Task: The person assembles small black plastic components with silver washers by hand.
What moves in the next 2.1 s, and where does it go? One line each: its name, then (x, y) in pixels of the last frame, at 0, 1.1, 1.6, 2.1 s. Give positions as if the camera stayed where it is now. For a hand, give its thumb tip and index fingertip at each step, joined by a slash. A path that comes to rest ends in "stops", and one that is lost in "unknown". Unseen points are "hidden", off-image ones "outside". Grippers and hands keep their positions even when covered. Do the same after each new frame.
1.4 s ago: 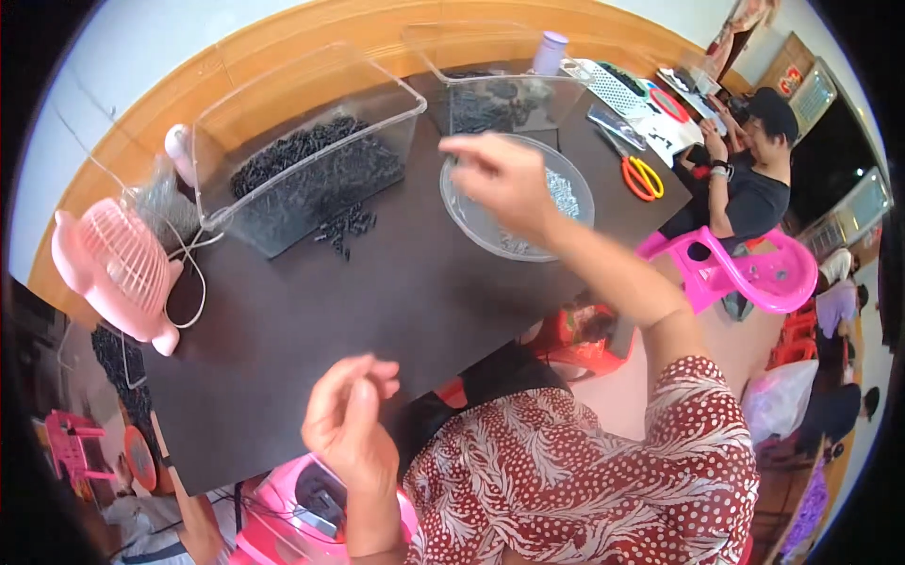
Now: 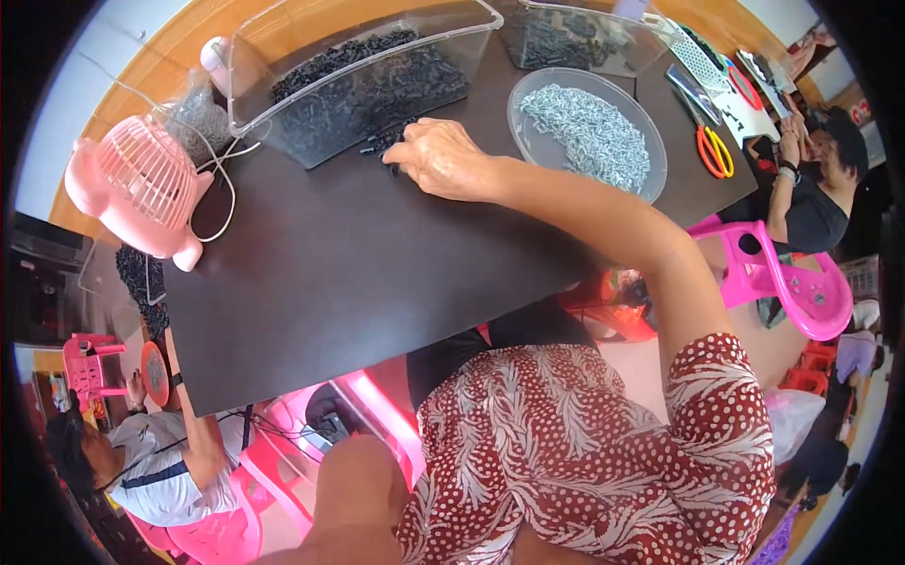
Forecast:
small black plastic component: (394, 168) (430, 252) (433, 248) (435, 262)
right hand: (413, 165)/(402, 163) (441, 254)/(432, 242) (445, 246)/(438, 240) (550, 135)/(546, 131)

